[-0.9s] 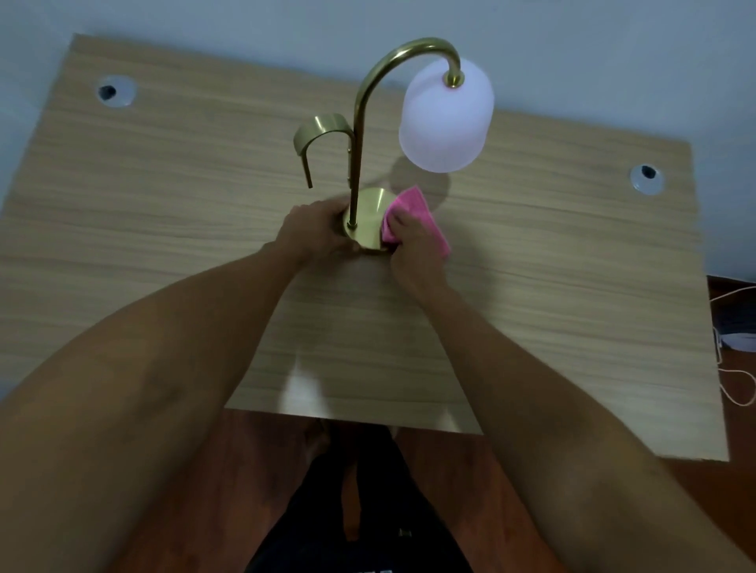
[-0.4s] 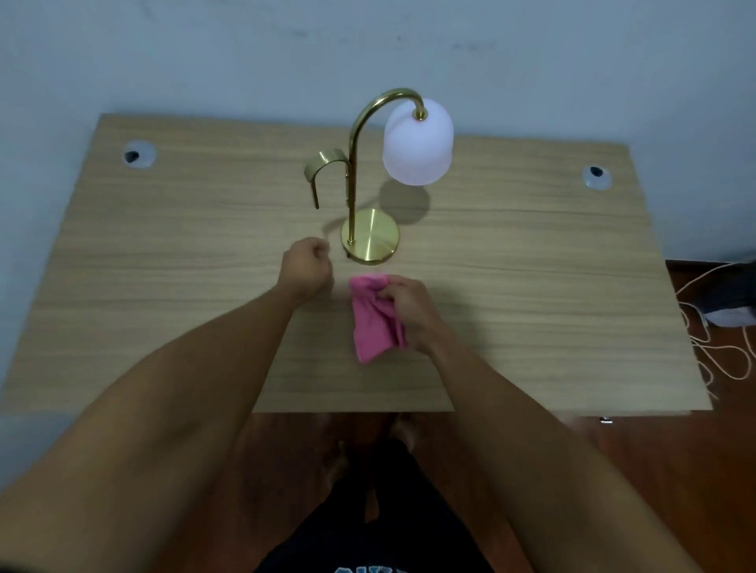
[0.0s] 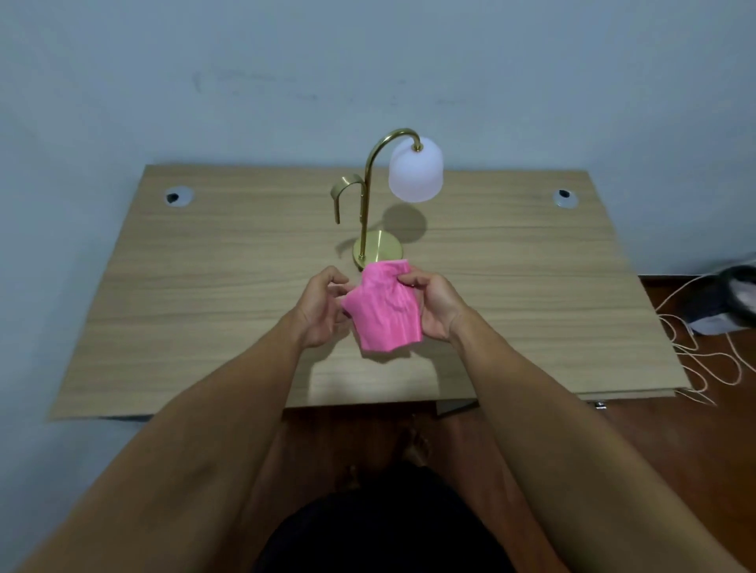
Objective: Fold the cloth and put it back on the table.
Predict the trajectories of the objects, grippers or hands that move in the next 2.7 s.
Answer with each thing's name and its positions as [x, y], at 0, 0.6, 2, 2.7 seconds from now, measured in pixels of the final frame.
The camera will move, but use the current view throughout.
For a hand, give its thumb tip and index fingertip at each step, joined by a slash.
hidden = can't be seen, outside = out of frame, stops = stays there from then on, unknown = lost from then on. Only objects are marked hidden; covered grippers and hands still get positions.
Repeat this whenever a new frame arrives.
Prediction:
pink cloth: [384, 307] [468, 305] [518, 331] [518, 331]
left hand: [349, 286]/[361, 295] [431, 293]/[428, 276] [432, 316]/[414, 294] [360, 310]/[339, 285]
right hand: [394, 285]/[385, 276] [498, 287]/[484, 279] [499, 299]/[490, 297] [415, 296]/[416, 287]

